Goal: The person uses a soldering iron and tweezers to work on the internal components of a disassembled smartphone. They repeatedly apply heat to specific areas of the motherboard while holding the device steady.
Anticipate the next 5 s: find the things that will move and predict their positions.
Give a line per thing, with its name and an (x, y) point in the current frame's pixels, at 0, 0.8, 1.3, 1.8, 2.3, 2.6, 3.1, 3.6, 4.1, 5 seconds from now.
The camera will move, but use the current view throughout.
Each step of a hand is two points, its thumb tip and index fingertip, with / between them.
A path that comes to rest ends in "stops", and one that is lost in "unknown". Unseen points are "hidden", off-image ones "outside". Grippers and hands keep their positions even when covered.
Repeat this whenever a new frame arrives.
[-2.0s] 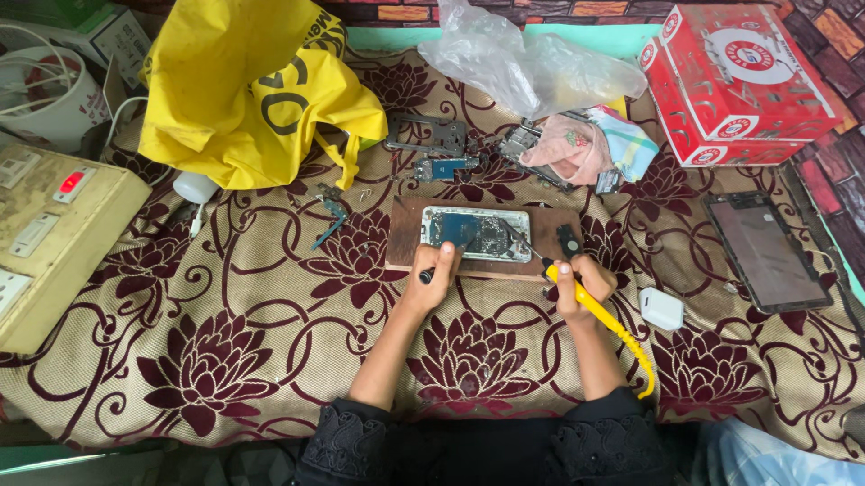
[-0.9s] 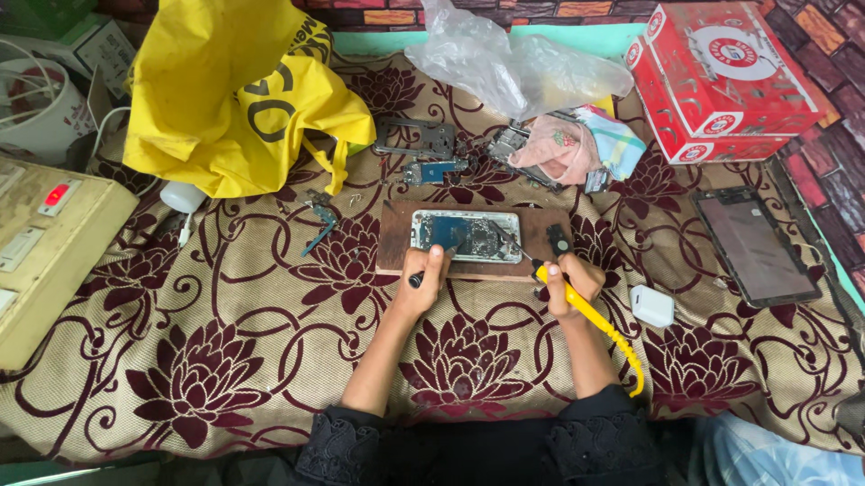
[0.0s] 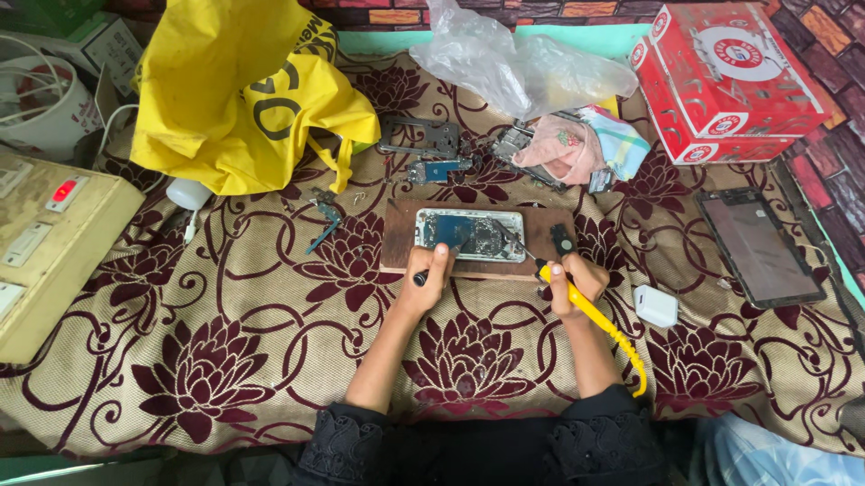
yellow soldering iron: (572, 292) (570, 290) (568, 289) (570, 290) (572, 291) (574, 291) (589, 293) (595, 292) (594, 292) (588, 296)
right hand: (559, 263)/(565, 277) (560, 261)/(566, 276) (557, 262)/(564, 275) (560, 262)/(565, 275) (561, 263)/(565, 276) (564, 261)/(567, 276) (579, 264)/(577, 275) (583, 266)/(579, 277) (583, 266)/(581, 278) (573, 274)/(578, 281)

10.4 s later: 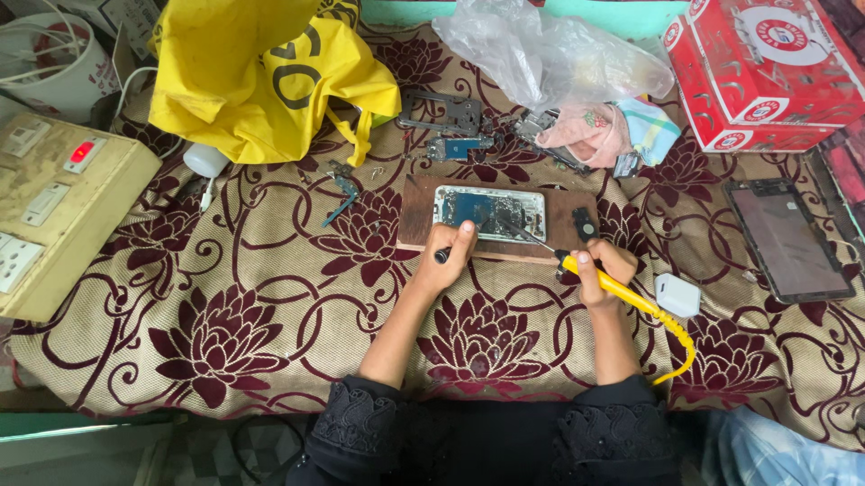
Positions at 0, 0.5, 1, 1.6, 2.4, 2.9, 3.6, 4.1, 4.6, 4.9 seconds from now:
yellow soldering iron: (599, 278) (599, 278) (598, 279) (598, 277) (601, 278) (618, 280) stops
thin black-handled metal tool: (457, 239) (457, 239) (457, 239) (457, 239) (455, 240) (457, 241) (418, 219) stops
left hand: (467, 224)/(453, 262) (466, 224)/(454, 263) (466, 225)/(454, 263) (466, 224)/(453, 264) (466, 223)/(454, 263) (465, 228)/(463, 265) (421, 212)/(437, 249) stops
right hand: (585, 251)/(589, 263) (584, 251)/(589, 263) (583, 253)/(586, 262) (582, 252)/(588, 262) (585, 251)/(592, 264) (607, 252)/(602, 263) (615, 247)/(606, 255) stops

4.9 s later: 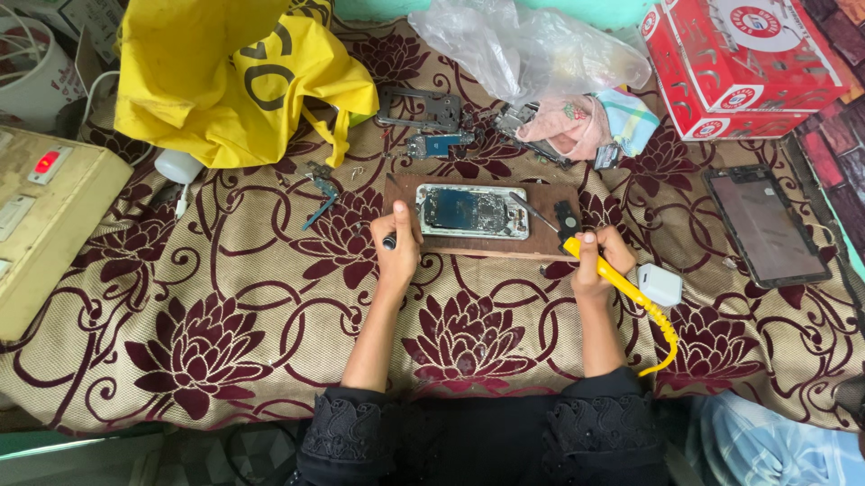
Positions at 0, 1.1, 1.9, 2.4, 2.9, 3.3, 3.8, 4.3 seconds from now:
thin black-handled metal tool: (395, 213) (438, 240) (441, 240) (435, 235) (431, 234) (432, 234) (438, 235) (439, 235)
left hand: (396, 206)/(415, 242) (443, 224)/(435, 256) (450, 227)/(435, 257) (439, 227)/(431, 258) (430, 224)/(432, 259) (433, 223)/(432, 261) (450, 226)/(431, 258) (451, 226)/(435, 261)

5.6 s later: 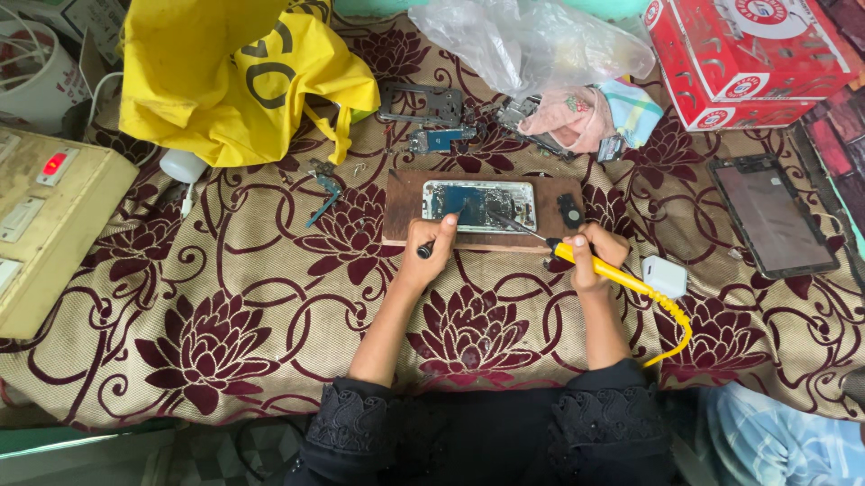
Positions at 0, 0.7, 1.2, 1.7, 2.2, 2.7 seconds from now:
thin black-handled metal tool: (442, 229) (427, 231) (493, 289) (667, 445) (434, 213) (441, 226)
right hand: (582, 235)/(579, 248) (585, 237)/(576, 241) (585, 236)/(578, 242) (587, 233)/(577, 238) (588, 228)/(579, 237) (598, 221)/(590, 237)

